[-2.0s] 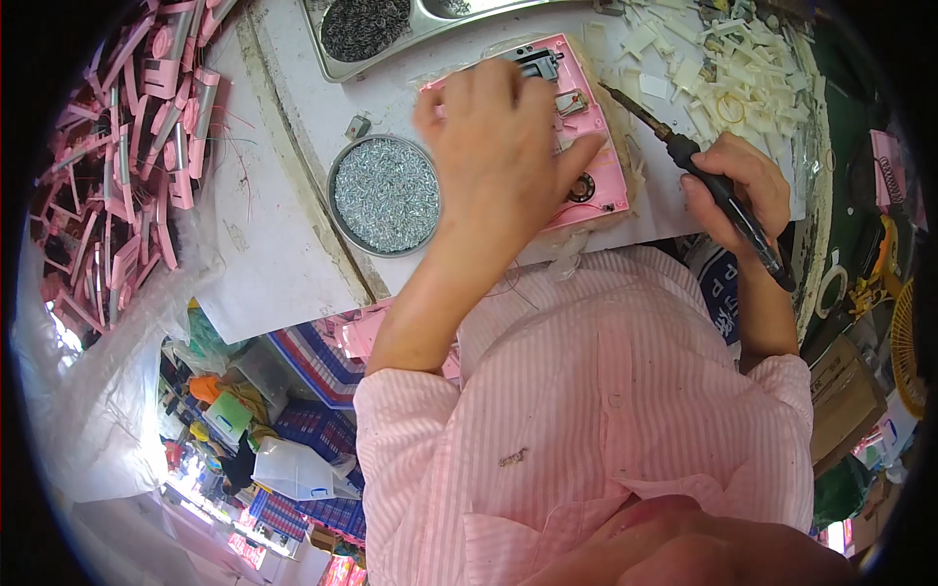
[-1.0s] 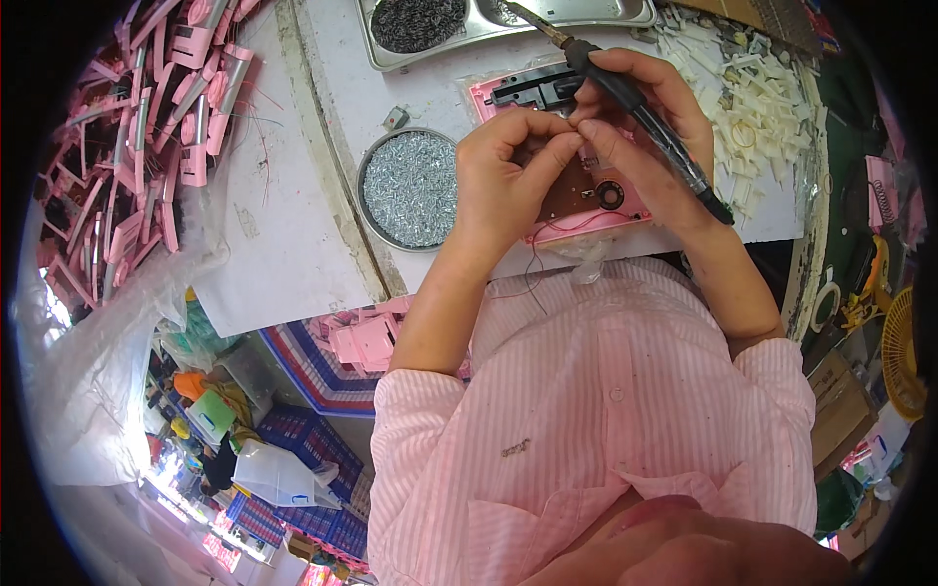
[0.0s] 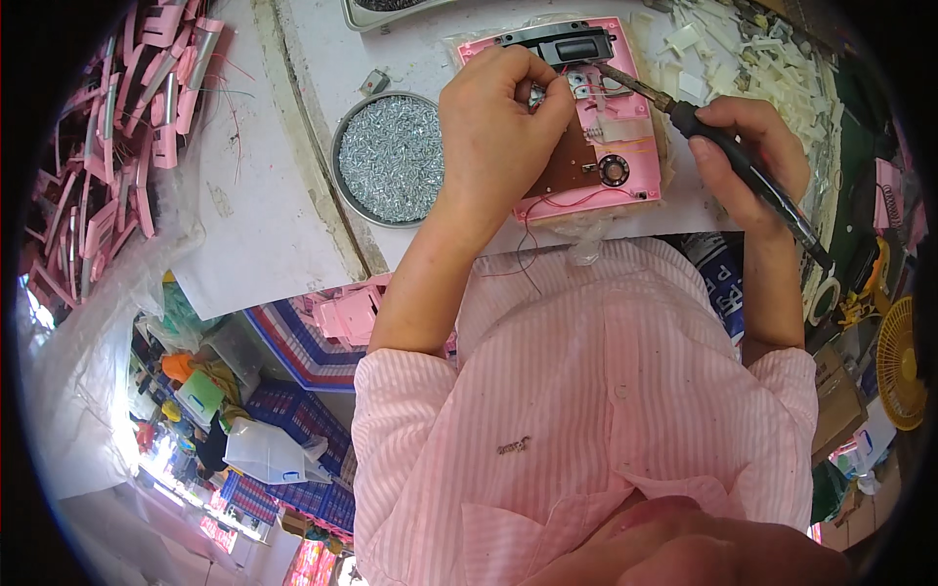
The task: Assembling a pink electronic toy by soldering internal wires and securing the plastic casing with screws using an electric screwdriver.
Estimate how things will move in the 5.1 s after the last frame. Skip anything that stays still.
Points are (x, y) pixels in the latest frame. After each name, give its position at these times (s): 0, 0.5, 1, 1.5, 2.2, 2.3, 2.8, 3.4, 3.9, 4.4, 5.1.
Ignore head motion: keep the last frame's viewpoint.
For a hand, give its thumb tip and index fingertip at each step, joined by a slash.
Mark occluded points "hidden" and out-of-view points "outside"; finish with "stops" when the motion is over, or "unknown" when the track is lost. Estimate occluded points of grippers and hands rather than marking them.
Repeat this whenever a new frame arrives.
black soldering iron: (721, 146) (704, 140) (714, 141) (701, 133) (713, 138) (725, 147) (778, 166) (776, 181) (753, 228) (732, 219) (736, 218)
left hand: (559, 89)/(543, 91) (554, 87)/(541, 89) (555, 81)/(538, 83) (553, 87)/(540, 90) (552, 82)/(540, 86) (552, 81)/(539, 87) (567, 106)/(548, 85) (610, 140)/(605, 128) (606, 150)/(610, 138) stops
right hand: (691, 144)/(700, 107) (671, 140)/(674, 105) (679, 141)/(683, 106) (668, 128)/(664, 96) (680, 136)/(681, 104) (693, 142)/(698, 109) (757, 160)/(773, 132) (758, 179)/(774, 150) (732, 227)/(741, 199) (707, 219)/(711, 195) (712, 219)/(716, 193)

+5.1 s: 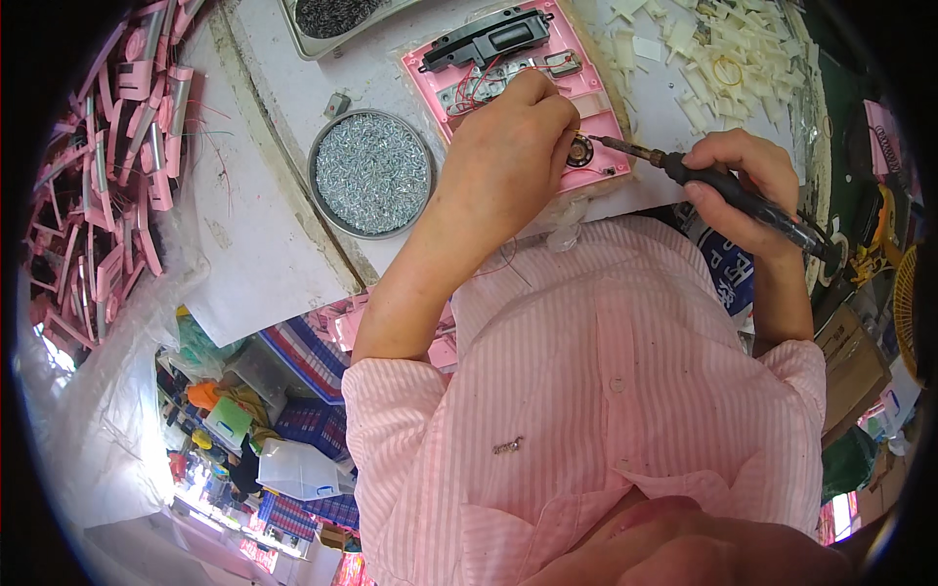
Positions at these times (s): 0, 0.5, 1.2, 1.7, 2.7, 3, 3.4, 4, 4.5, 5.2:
black soldering iron: (715, 180) (737, 185) (717, 193) (716, 191) (908, 226) hidden hidden hidden hidden hidden
left hand: (570, 133)/(573, 122) (569, 143)/(578, 132) (565, 155)/(580, 139) (571, 157)/(588, 142) (563, 147)/(592, 126) (489, 134)/(501, 103) (548, 98)/(574, 71) (531, 90)/(546, 59) (540, 83)/(550, 52) (539, 81)/(548, 54)
right hand: (690, 185)/(690, 156) (713, 189)/(715, 157) (691, 196)/(691, 169) (687, 193)/(687, 166) unknown

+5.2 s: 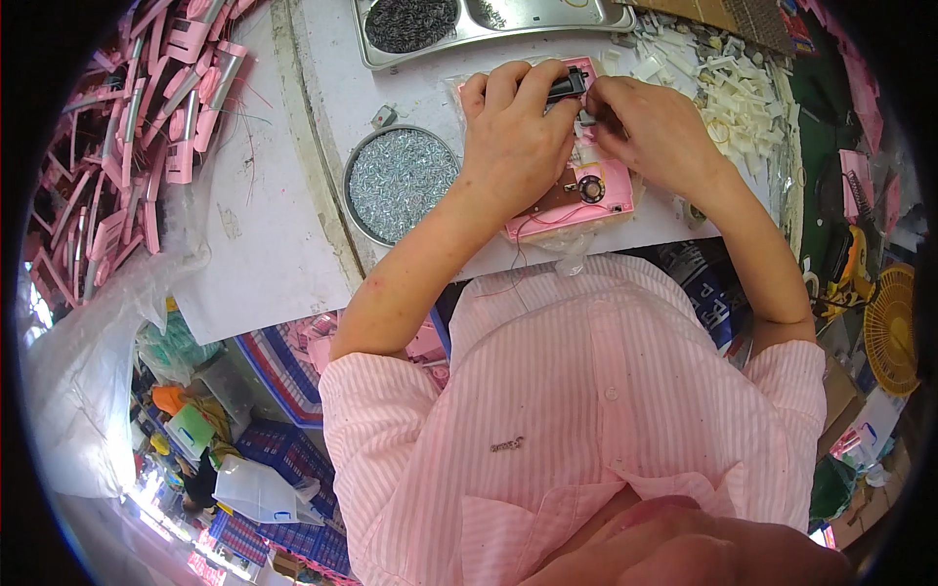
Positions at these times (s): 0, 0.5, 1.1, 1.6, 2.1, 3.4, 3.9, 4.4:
pink plastic back cover: hidden hidden hidden hidden hidden hidden (669, 118) (578, 129)
left hand: (564, 128)/(575, 106) (567, 134)/(585, 110) (565, 138)/(588, 116) (556, 137)/(567, 116) (548, 159)/(568, 139) (564, 200)/(582, 126) (594, 158)/(569, 46) (544, 165)/(484, 98)

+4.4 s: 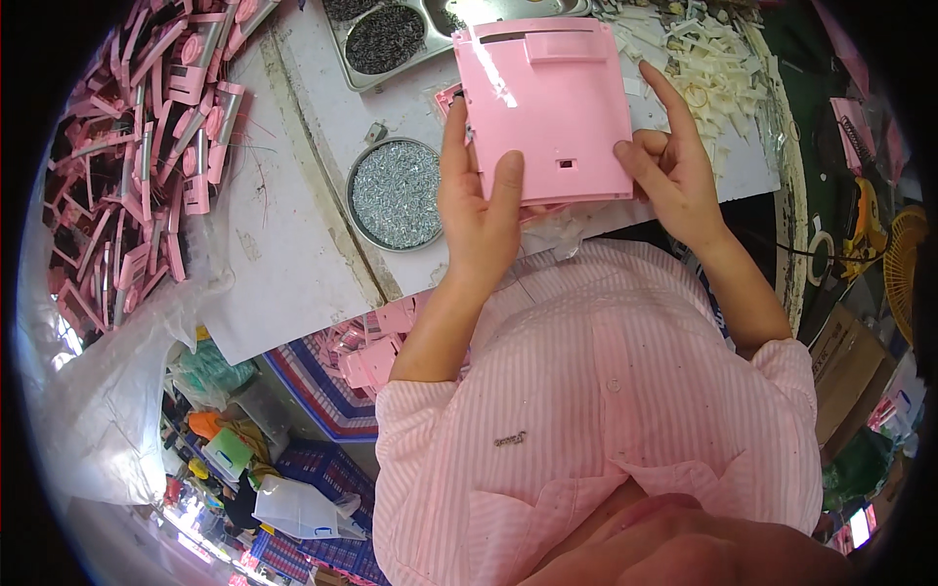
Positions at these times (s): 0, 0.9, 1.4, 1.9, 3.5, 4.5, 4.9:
pink plastic back cover: (545, 113) (528, 135) stops
gray electric screwdriver: hidden hidden outside (752, 168) (737, 206) (735, 217) (723, 224)
left hand: (520, 152)/(458, 100) (460, 205)/(434, 180) (413, 184)/(406, 188) (574, 205)/(575, 190) (568, 187)/(546, 196) (537, 278)/(531, 271) (535, 270)/(528, 269)
right hand: (621, 141)/(626, 77) (601, 55)/(576, 0) outside (743, 260)/(700, 143) (644, 206)/(647, 167) (748, 268)/(713, 201) (740, 276)/(698, 207)

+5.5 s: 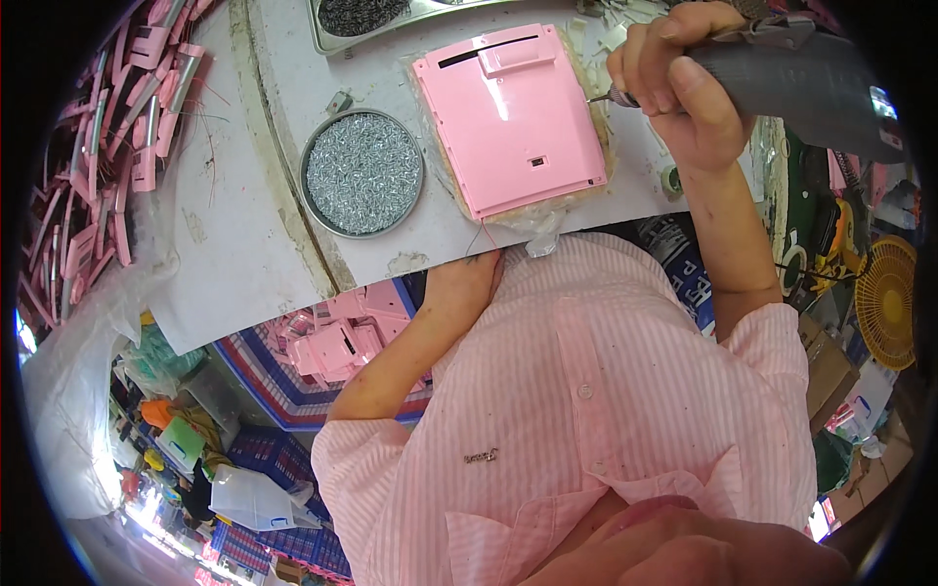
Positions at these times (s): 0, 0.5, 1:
gray electric screwdriver: (762, 81) (721, 53) (761, 103)
left hand: (497, 258)/(496, 242) (438, 276)/(444, 290) (416, 274)/(401, 289)
right hand: (698, 85)/(687, 35) (634, 68)/(631, 47) (767, 131)/(726, 56)

